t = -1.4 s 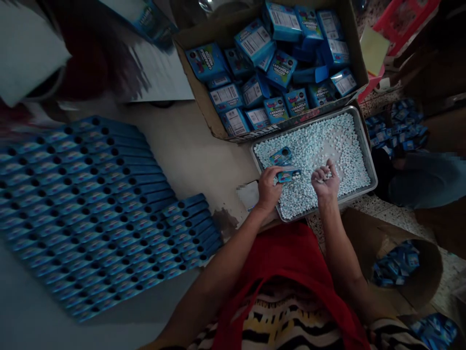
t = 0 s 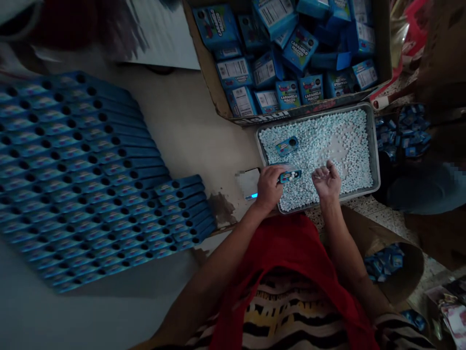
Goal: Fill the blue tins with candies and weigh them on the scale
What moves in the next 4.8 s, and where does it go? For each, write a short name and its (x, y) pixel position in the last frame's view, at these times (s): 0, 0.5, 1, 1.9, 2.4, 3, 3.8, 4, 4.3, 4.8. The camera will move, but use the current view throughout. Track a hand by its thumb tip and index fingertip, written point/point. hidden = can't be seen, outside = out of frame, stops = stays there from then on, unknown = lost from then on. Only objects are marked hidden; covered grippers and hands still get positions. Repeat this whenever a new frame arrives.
blue candy tin: (290, 176) (273, 171) (267, 169) (229, 159) (222, 151) stops
blue candy tin: (287, 146) (287, 146) (287, 146) (287, 146) (285, 147) (300, 156) (300, 167) (294, 168) (285, 164) (289, 168)
left hand: (281, 179)/(285, 172) (274, 175)/(268, 167) (270, 176)/(263, 166) (235, 163)/(219, 159) (285, 162)/(276, 147) (293, 160)/(300, 150) (295, 171)/(299, 162) (285, 170)/(294, 162) (285, 168)/(286, 158) (288, 173)/(290, 163)
right hand: (331, 160)/(329, 164) (312, 170)/(317, 170) (308, 157)/(312, 152) (320, 150)/(319, 150) (298, 144)/(304, 139) (348, 142)/(337, 148) (336, 148)/(327, 160) (334, 153)/(331, 159) (319, 169)/(324, 171) (303, 172)/(296, 170)

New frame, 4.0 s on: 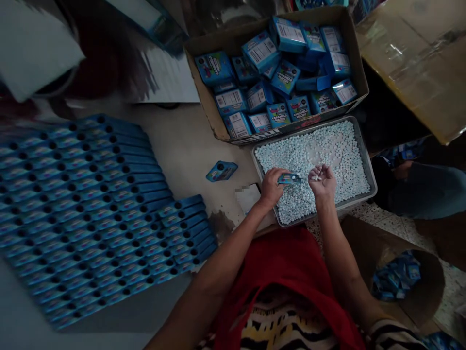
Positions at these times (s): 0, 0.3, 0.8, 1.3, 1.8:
blue candy tin: (289, 180) (280, 177) (284, 181) (278, 182) (172, 167)
left hand: (281, 183)/(289, 175) (281, 181)/(281, 172) (284, 185)/(285, 176) (277, 186)/(276, 177) (186, 173)/(170, 167)
right hand: (326, 162)/(324, 169) (314, 179)/(318, 181) (297, 183)/(290, 182) (299, 177)/(299, 174) (280, 139)/(281, 138)

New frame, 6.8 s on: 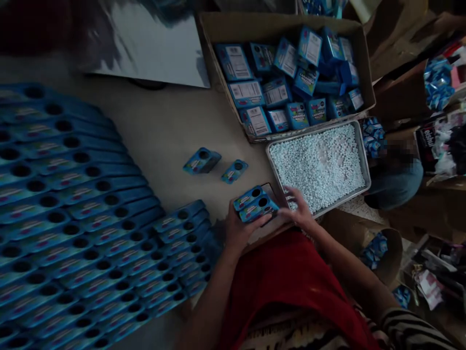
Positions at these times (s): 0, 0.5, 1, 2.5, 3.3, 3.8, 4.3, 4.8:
blue candy tin: (249, 198) (292, 165) (309, 162) (307, 171) (302, 171) (303, 172) (308, 175) (311, 176)
blue candy tin: (257, 209) (300, 170) (319, 170) (309, 180) (306, 179) (306, 180) (311, 183) (313, 184)
left hand: (270, 213)/(248, 200) (309, 169)/(291, 162) (323, 169)/(310, 163) (310, 185)/(305, 169) (314, 186)/(300, 166) (306, 182)/(299, 168) (309, 186)/(307, 172) (309, 186)/(310, 172)
right hand: (283, 210)/(287, 188) (320, 183)/(327, 178) unknown

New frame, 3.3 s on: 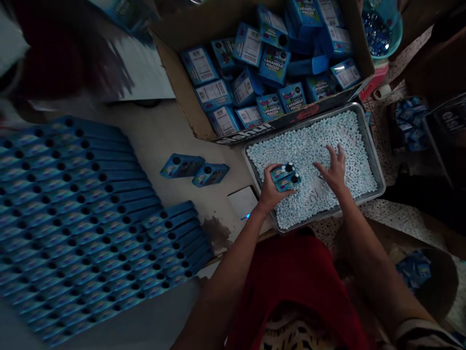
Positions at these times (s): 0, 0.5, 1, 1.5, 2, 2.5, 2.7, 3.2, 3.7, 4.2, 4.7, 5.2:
blue candy tin: (282, 172) (282, 173) (290, 177) (293, 179) (275, 172) (272, 181) (275, 182) (278, 189) (279, 184) (272, 183) (277, 185) (280, 183)
blue candy tin: (288, 182) (290, 182) (295, 190) (296, 192) (280, 182) (271, 192) (275, 194) (274, 203) (274, 201) (271, 197) (275, 203) (281, 202)
left hand: (298, 190)/(279, 167) (288, 185)/(275, 169) (292, 190)/(285, 174) (292, 190)/(289, 174) (289, 186)/(271, 170) (279, 194)/(267, 177) (280, 195)/(271, 178) (283, 200)/(275, 184) (281, 195)/(274, 181) (287, 200)/(268, 179) (285, 198)/(272, 183) (291, 202)/(278, 176)
right hand: (314, 160)/(323, 149) (313, 159)/(315, 163) (318, 163)/(311, 174) (312, 163)/(302, 174) (299, 203)/(296, 193) (303, 161)/(305, 164) (308, 165)/(305, 170) (296, 166)/(292, 183) (307, 178)/(292, 185) (298, 170)/(301, 156) (307, 167)/(307, 176) (311, 163)/(313, 171)

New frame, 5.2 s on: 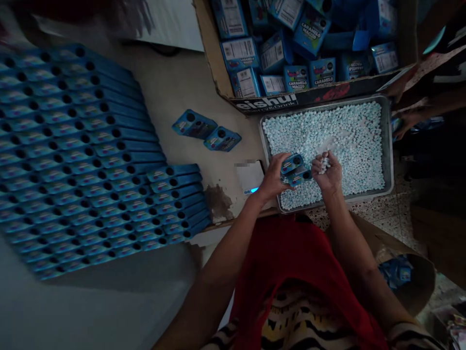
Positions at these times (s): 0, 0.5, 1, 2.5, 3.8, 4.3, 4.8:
blue candy tin: (292, 163) (290, 157) (296, 151) (291, 155) (283, 135) stops
blue candy tin: (299, 177) (300, 176) (300, 176) (300, 176) (306, 169) (307, 171) (304, 168)
left hand: (299, 185)/(291, 157) (287, 166)/(292, 152) (295, 159)/(301, 145) (287, 161)/(292, 149) (301, 173)/(301, 159) (305, 171)/(307, 162) (300, 170)/(303, 162)
right hand: (329, 148)/(328, 157) (333, 135)/(328, 147) (327, 118)/(321, 138) (318, 155)/(316, 150) (341, 152)/(336, 157) (341, 148)/(330, 161) (359, 151)/(336, 161)

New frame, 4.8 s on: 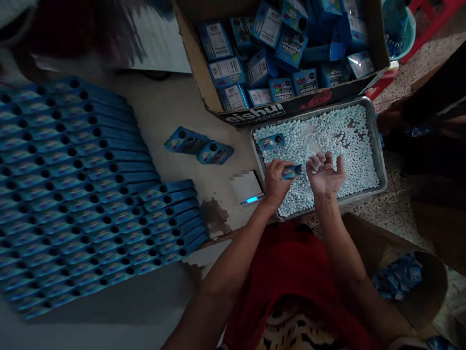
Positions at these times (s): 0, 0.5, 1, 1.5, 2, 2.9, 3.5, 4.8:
blue candy tin: (272, 142) (272, 142) (272, 142) (268, 140) (264, 143) (225, 134) stops
blue candy tin: (292, 172) (297, 173) (291, 181) (242, 182) (117, 177) (133, 134) hidden (168, 136)
blue candy tin: hidden hidden hidden hidden hidden hidden (267, 70) (267, 152)
left hand: (293, 175)/(294, 167) (300, 178)/(299, 168) (288, 183)/(291, 174) (252, 186)/(244, 176) (151, 179)/(117, 171) (148, 118)/(147, 115) (271, 90)/(265, 54) (254, 131)/(269, 142)
right hand: (344, 150)/(324, 162) (332, 157)/(317, 166) (319, 167)/(314, 164) (276, 146)/(274, 144) (271, 150)/(269, 138) (256, 158)/(255, 151) (311, 131)/(312, 126) (272, 132)/(280, 115)

